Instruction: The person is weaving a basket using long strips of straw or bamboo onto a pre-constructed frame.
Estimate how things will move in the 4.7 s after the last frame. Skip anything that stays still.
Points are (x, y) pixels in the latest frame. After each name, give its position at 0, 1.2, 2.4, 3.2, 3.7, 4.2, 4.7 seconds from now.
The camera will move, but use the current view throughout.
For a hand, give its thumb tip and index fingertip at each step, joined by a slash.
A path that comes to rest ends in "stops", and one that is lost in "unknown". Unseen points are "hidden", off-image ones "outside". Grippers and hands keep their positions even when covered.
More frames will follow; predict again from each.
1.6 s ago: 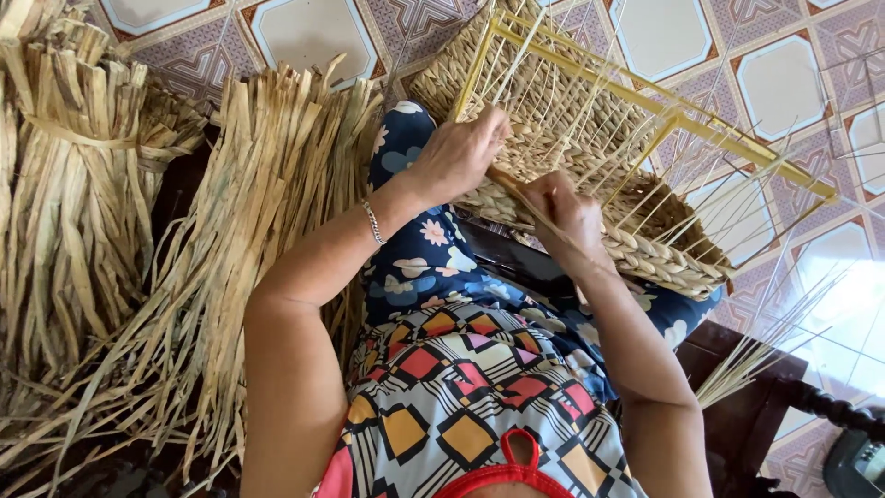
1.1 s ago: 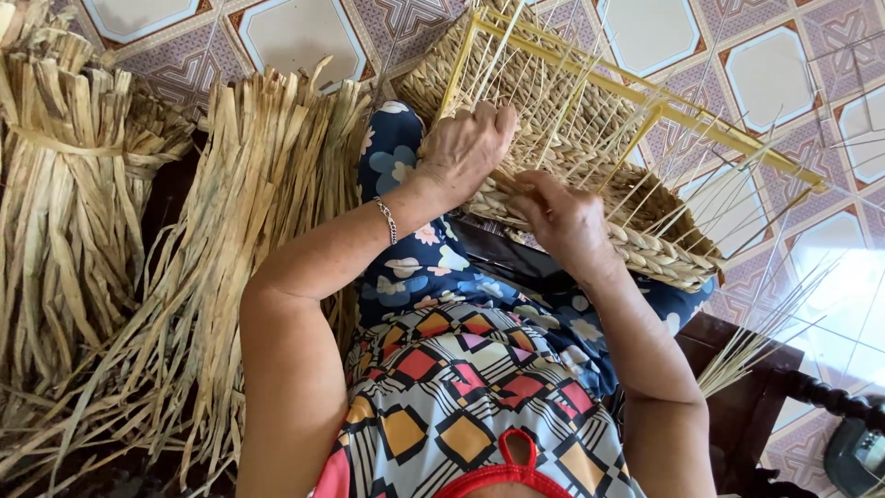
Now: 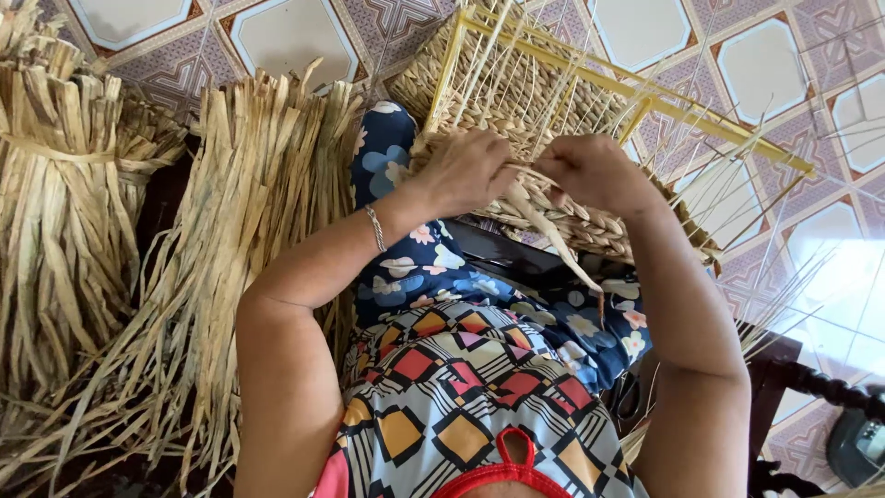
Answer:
woven basket with yellow frame: (584, 163) (565, 166) (581, 162) (595, 164) stops
short tapered straw strip: (550, 235) (528, 225) (531, 231) hidden hidden hidden hidden
flat dried straw strip: hidden hidden (551, 249) (593, 223) (601, 230) (553, 177) (558, 244)
left hand: (512, 171)/(496, 170) (444, 128)/(445, 114) (482, 165)/(481, 161) (484, 180)/(475, 177) (495, 140)/(503, 122) (509, 164)/(522, 170) (529, 164)/(517, 173)
right hand: (538, 160)/(545, 174) (529, 173)/(546, 188) (705, 154)/(674, 162) (506, 169)/(523, 174) (518, 179)/(536, 176) (576, 183)/(575, 186) (578, 174)/(577, 185)

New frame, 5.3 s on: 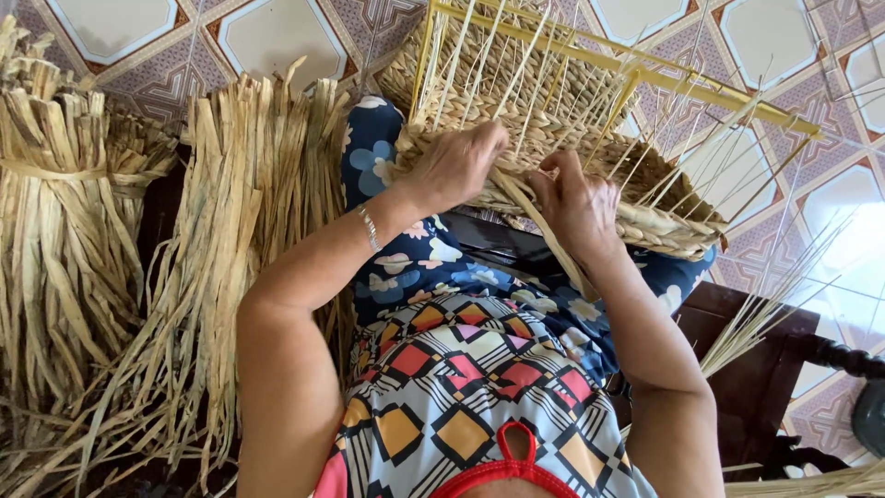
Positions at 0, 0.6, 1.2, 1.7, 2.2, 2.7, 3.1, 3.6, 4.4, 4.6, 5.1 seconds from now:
woven basket with yellow frame: (581, 144) (584, 144) (585, 143) (577, 141) (572, 137) (578, 139) (579, 136) (576, 135) (566, 132) (573, 129) (579, 130)
flat dried straw strip: (542, 224) (557, 182) (553, 207) (544, 214) (545, 200) (538, 173) (561, 237) (557, 232) (561, 196) (568, 179) (561, 159)
left hand: (490, 144)/(494, 147) (508, 164)/(530, 156) (521, 159)/(530, 147) (506, 139)/(511, 146) (525, 144)/(516, 149) (513, 193)/(531, 177) (543, 170)/(523, 180) (510, 170)/(507, 183) (524, 152)/(549, 142) (526, 173)/(548, 180) (548, 184)/(548, 169)
right hand: (530, 174)/(551, 170) (581, 205)/(587, 194) (581, 175)/(587, 184) (549, 183)/(572, 177) (535, 216)/(563, 192) (568, 169)/(563, 168) (571, 163)/(582, 171) (548, 172)/(568, 160) (570, 210)/(583, 209) (595, 181)/(612, 181) (596, 155)/(601, 150)

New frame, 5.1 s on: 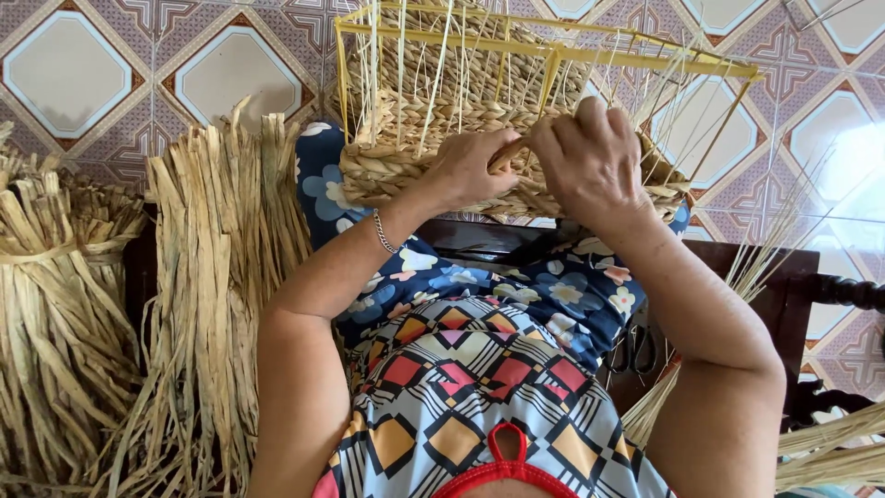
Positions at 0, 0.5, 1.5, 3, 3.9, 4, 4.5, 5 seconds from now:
woven basket with yellow frame: (523, 118) (524, 120) (518, 120) (509, 123) (501, 119) (494, 118) (480, 122) (475, 110)
flat dried straw strip: (512, 149) (549, 200) (569, 205) (523, 107) (536, 173) (542, 173) (525, 178) (525, 178)
left hand: (509, 175)/(506, 160) (505, 161)/(503, 158) (498, 149)/(512, 137) (500, 162)/(501, 172) (509, 150)/(503, 90) (512, 151)/(501, 92) (255, 133)/(254, 128) (238, 181)/(236, 180)
right hand: (539, 139)/(542, 134) (553, 159)/(567, 163) (684, 184)/(740, 183) (529, 147)/(527, 144) (585, 153)/(575, 157) (598, 163)/(590, 163) (602, 167)/(611, 176) (592, 181)/(601, 190)

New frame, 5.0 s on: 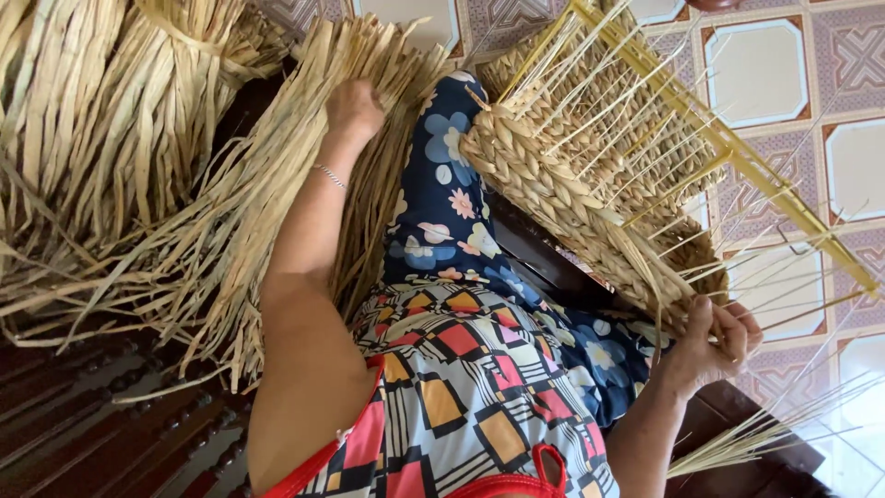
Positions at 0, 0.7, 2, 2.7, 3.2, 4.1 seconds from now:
woven basket with yellow frame: (639, 180) (663, 206) (652, 193) (672, 202) (663, 200) (664, 196)
long dried straw strip: hidden (574, 246) (736, 344) (765, 384) (673, 250) (656, 309)
left hand: (376, 102)/(373, 101) (625, 255)/(634, 247) (608, 230)/(632, 228) (637, 260)/(651, 245) (646, 273)/(630, 256) (676, 238)/(698, 214)
right hand: (699, 302)/(703, 314) (693, 273)/(686, 247) (665, 259)/(671, 260) (698, 261)/(702, 254) (716, 253)/(721, 269) (681, 291)/(696, 293)

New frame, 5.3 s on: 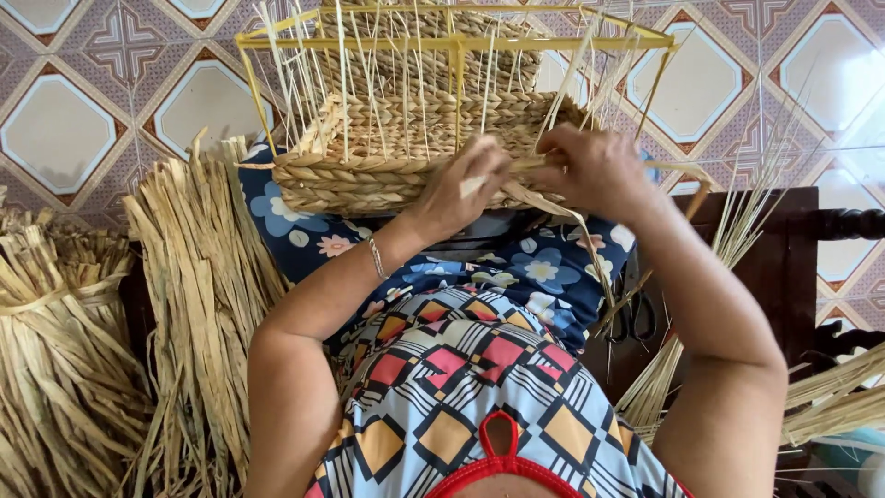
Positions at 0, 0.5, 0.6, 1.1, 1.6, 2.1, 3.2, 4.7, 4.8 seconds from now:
woven basket with yellow frame: (449, 113) (442, 111) (445, 111) (441, 117) (440, 119) (440, 117) (429, 119) (424, 114) (422, 114)
long dried straw strip: (560, 212) (532, 201) (534, 202) (549, 176) (574, 254) (589, 243) (549, 193) (579, 215) (576, 220)
left hand: (503, 173)/(500, 163) (498, 143)/(493, 140) (502, 142)/(498, 130) (499, 162)/(516, 156) (534, 173)/(516, 169) (509, 179)/(515, 168) (511, 151)/(522, 141) (517, 139)/(513, 133) (514, 142)/(511, 132)
right hand: (530, 174)/(553, 159) (521, 172)/(539, 168) (532, 181)/(546, 166) (573, 177)/(581, 173) (580, 153)/(588, 157) (542, 153)/(570, 153) (552, 205)/(555, 188) (563, 160)/(587, 158) (565, 162)/(586, 161)

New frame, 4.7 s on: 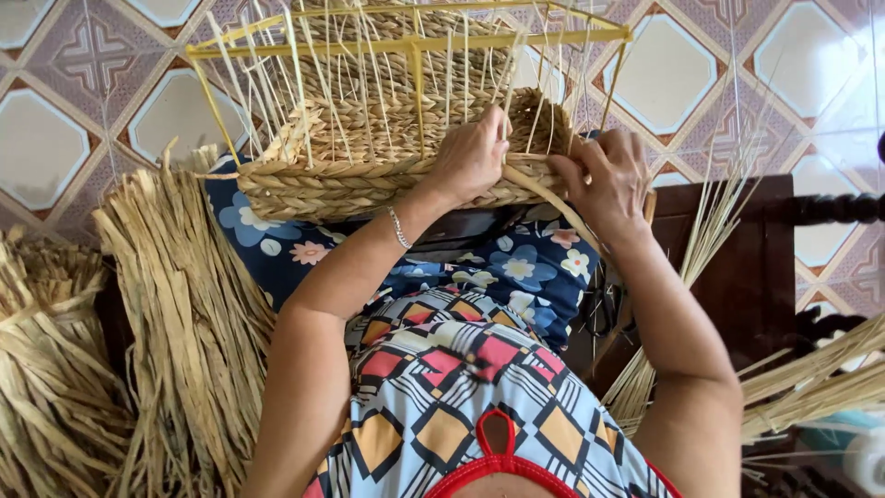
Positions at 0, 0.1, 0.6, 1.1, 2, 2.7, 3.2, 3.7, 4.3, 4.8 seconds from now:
woven basket with yellow frame: (412, 116) (410, 116) (408, 126) (440, 122) (436, 118) (409, 126) (397, 123) (396, 122) (385, 127) (388, 132)
long dried straw strip: hidden hidden hidden hidden (197, 217) (640, 159) (661, 269) (631, 189) (609, 164) (684, 216)
left hand: (506, 139)/(502, 134) (504, 142)/(501, 132) (498, 142)/(501, 129) (520, 151)/(526, 123) (188, 215)/(185, 215) (498, 172)/(496, 164) (485, 172)/(487, 166) (487, 182)/(482, 181) (490, 136)/(494, 129) (515, 194)/(505, 173)
right hand: (553, 160)/(576, 157) (554, 162)/(575, 160) (556, 160)/(579, 171) (585, 153)/(600, 176) (593, 165)/(605, 182) (779, 125)/(758, 118) (643, 148)/(652, 144) (505, 163)/(523, 162) (552, 208)/(561, 198) (557, 132)/(571, 130)

